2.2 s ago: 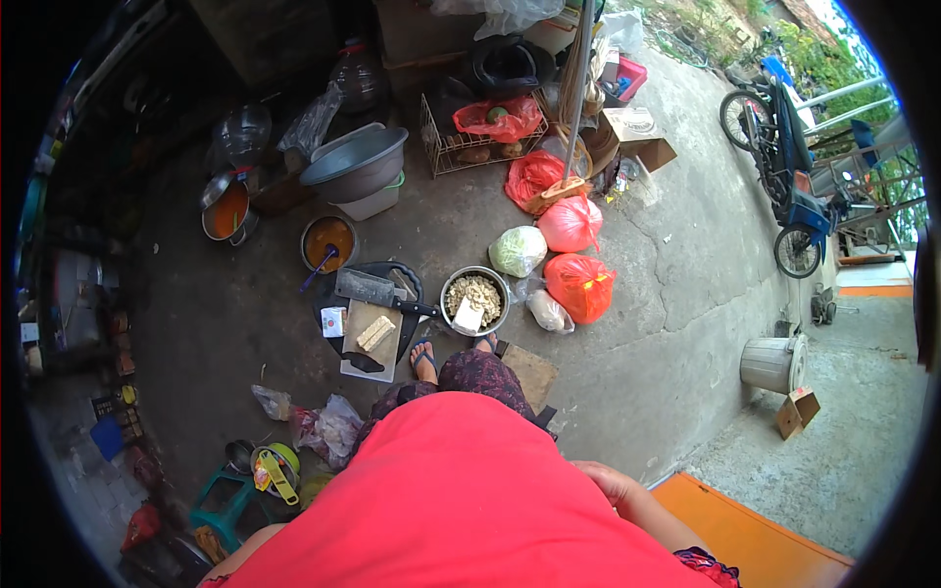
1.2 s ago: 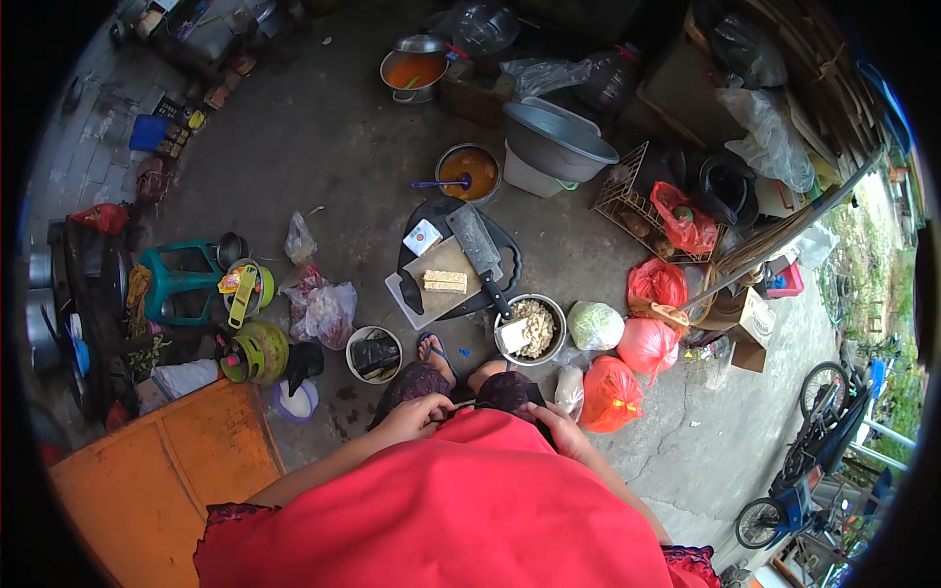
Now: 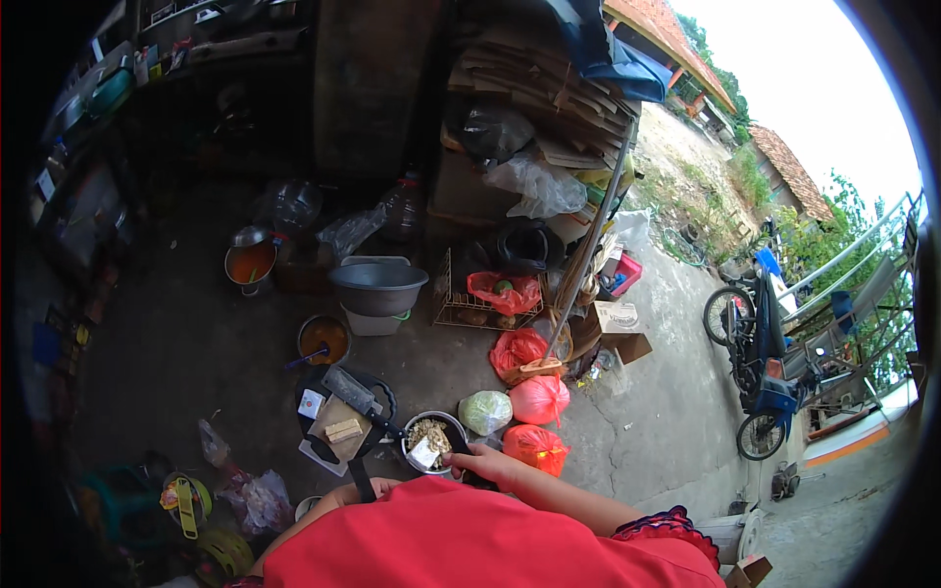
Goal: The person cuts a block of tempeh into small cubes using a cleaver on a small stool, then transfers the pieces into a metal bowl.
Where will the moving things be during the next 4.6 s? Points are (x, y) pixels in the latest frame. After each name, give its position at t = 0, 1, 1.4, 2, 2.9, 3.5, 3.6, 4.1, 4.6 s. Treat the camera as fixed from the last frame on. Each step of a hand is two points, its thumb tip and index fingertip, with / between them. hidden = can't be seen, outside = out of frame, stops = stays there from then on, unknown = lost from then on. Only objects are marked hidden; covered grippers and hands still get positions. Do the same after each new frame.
cleaver with black handle: (357, 397) (357, 397) (357, 397) (357, 397) (357, 397) (357, 397) (358, 397) (364, 387) (366, 414)
white printed packet: (310, 403) (310, 403) (310, 403) (311, 402) (386, 495) (314, 506) (314, 506) (314, 506) hidden
left hand: (405, 487)/(417, 486) (393, 478)/(398, 475) (411, 508)/(411, 516) (382, 501)/(382, 498) (388, 494)/(371, 474) (289, 492)/(274, 492) (282, 482)/(266, 478) (348, 427)/(347, 404) (352, 427)/(339, 414)
right hand: (444, 454)/(448, 462) (531, 534)/(519, 538) (492, 498)/(500, 495) (333, 401)/(302, 389) (407, 488)/(374, 478) (407, 422)/(400, 400) (396, 419)/(391, 395) (399, 406)/(400, 387) (403, 431)/(400, 415)

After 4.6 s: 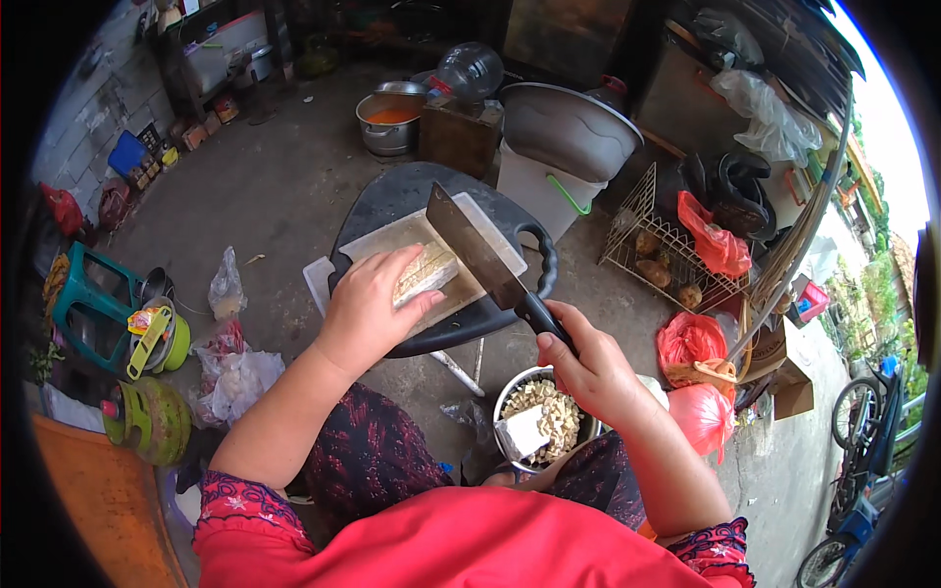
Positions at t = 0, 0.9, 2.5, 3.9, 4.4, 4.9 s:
cleaver with black handle: (479, 253) (475, 245) (477, 267) (456, 280) (450, 277) (443, 296)
left hand: (428, 291)/(417, 249) (435, 280)/(431, 258) (426, 281)/(424, 264) (419, 290)/(414, 276) (410, 298)/(403, 278) (407, 300)/(402, 284)
right hand: (543, 337)/(545, 308) (554, 348)/(561, 304) (545, 353)/(559, 338) (536, 373)/(556, 350) (540, 372)/(561, 350) (521, 381)/(543, 357)

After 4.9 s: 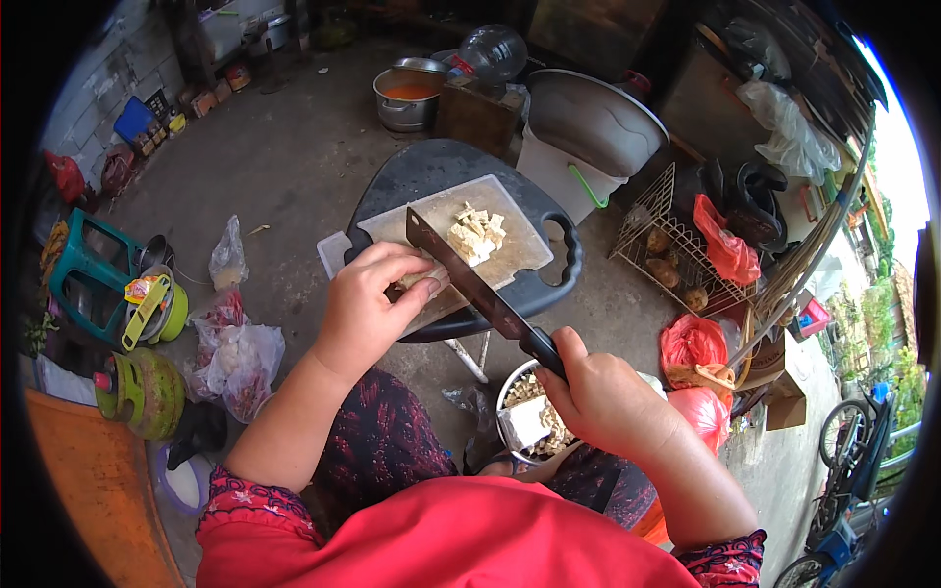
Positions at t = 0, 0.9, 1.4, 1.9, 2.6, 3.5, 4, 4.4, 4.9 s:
cleaver with black handle: (470, 279) (471, 272) (454, 278) (461, 281) (550, 233) (610, 368) (603, 418) (601, 409) (677, 389)
translucent plastic cutting board: (441, 250) (441, 250) (441, 250) (441, 250) (429, 253) (480, 384) (527, 413) (538, 399) (475, 290)
narrow stack of tempeh strips: (460, 247) (466, 241) (459, 247) (465, 242) (439, 246) (490, 386) (545, 411) (576, 420) hidden
left hand: (428, 280)/(424, 263) (417, 285)/(417, 268) (415, 291)/(408, 278) (410, 289)/(409, 275) (357, 279)/(323, 246) (400, 459)/(401, 373) (510, 425)/(510, 388) (548, 405)/(555, 380) (380, 342)/(389, 240)
right hand: (541, 373)/(564, 350) (541, 366)/(561, 347) (551, 387)/(565, 360) (534, 375)/(556, 365) (598, 315)/(610, 313) (664, 463)/(674, 443) (627, 453)/(638, 448) (624, 446)/(635, 439) (686, 451)/(678, 449)

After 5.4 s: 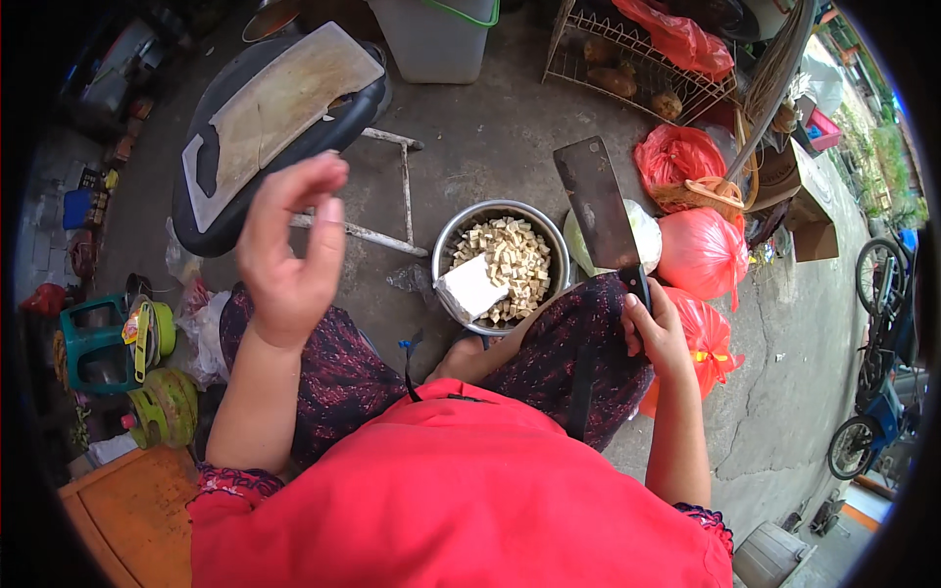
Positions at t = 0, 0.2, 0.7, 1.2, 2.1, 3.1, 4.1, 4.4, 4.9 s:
cleaver with black handle: (600, 210) (588, 201) (537, 243) (536, 227) (277, 93) (276, 65) (289, 71) stops
wide white tempeh block: (470, 290) (471, 286) (450, 292) (199, 175) (263, 162) (238, 158) (357, 375) (316, 384) (139, 307)
clear plastic wrapper: hidden hidden hidden hidden hidden hidden (361, 382) (343, 396) (550, 268)
left hand: (335, 205)/(326, 161) (483, 316)/(484, 263) (447, 303)/(441, 268) (178, 231)/(154, 176) (230, 107)/(230, 107) (192, 116)/(192, 122) (296, 401)/(321, 372) (287, 396)/(295, 320) (107, 340)/(119, 298)
right hand: (627, 292)/(625, 290) (612, 281)/(611, 277) (583, 286)/(593, 275) (588, 276)/(606, 264) (300, 151)/(325, 122) (289, 103)/(271, 58) (411, 424)/(421, 412) (363, 429)/(378, 415) (621, 312)/(622, 315)

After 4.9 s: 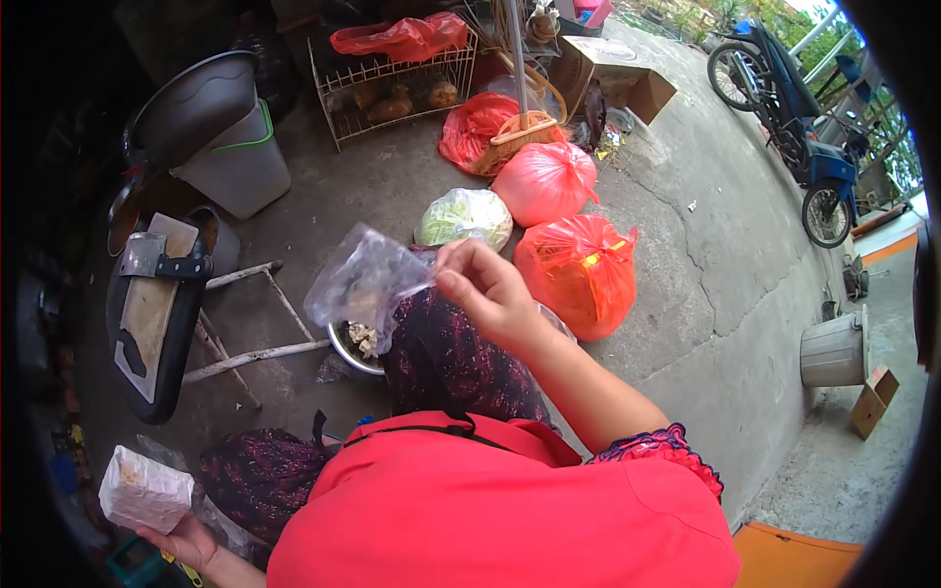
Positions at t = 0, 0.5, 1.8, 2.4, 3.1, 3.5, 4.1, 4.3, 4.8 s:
cleaver with black handle: (151, 259) (151, 259) (145, 244) (111, 294) (121, 302) (139, 295) (114, 299) (115, 305) (134, 307)
wide white tempeh block: (146, 491) (132, 438) (145, 330) (148, 328) (149, 329) (150, 333) stops
clear plastic wrapper: (365, 284) (493, 267) hidden hidden hidden hidden hidden hidden hidden
left hand: (133, 521)/(128, 490) (90, 440)/(94, 416) (159, 352)/(127, 305) (165, 346)/(137, 309) (164, 348)/(137, 306) (167, 351)/(137, 310) stops
right hand: (441, 277)/(450, 279) (502, 296)/(509, 283) (190, 253)/(189, 221) (179, 302)/(170, 264) (187, 313)/(186, 278) (201, 306)/(206, 278) (182, 309)/(187, 274) (182, 311)/(187, 278) (196, 324)/(199, 292)

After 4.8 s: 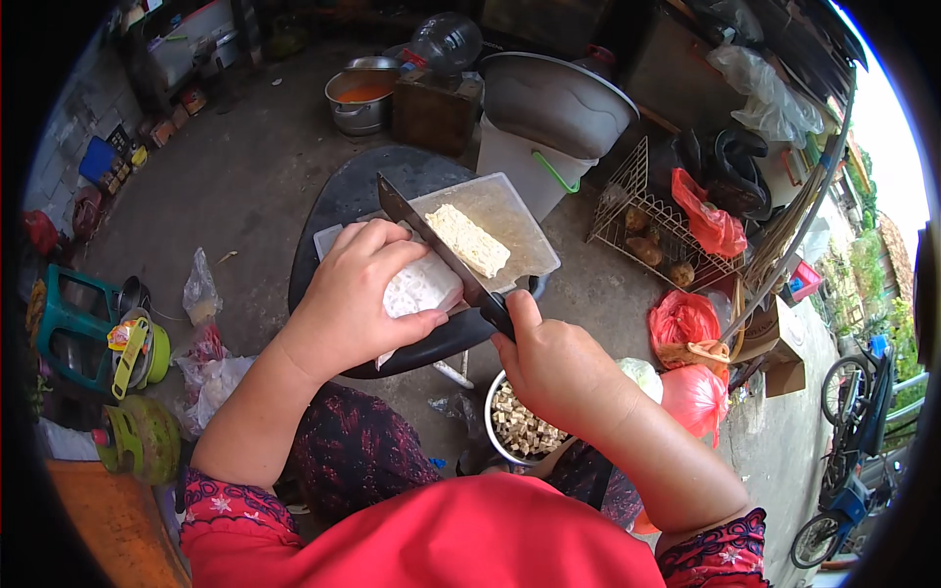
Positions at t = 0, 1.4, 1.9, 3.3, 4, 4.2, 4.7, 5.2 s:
cleaver with black handle: (438, 247) (450, 211) (450, 245) (414, 234) (439, 243) (439, 245) (437, 235) (433, 242)
left hand: (429, 314)/(423, 245) (431, 305)/(417, 249) (433, 308)/(427, 254) (428, 302)/(413, 254) (433, 303)/(417, 260) (433, 303)/(418, 262) (430, 307)/(414, 262) (430, 300)/(411, 259)
right hand: (498, 342)/(523, 318) (526, 314)/(549, 297) (531, 352)/(559, 326) (473, 314)/(496, 295) (522, 344)/(545, 315) (520, 347)/(545, 321) (495, 320)/(517, 302) (518, 349)/(543, 322)

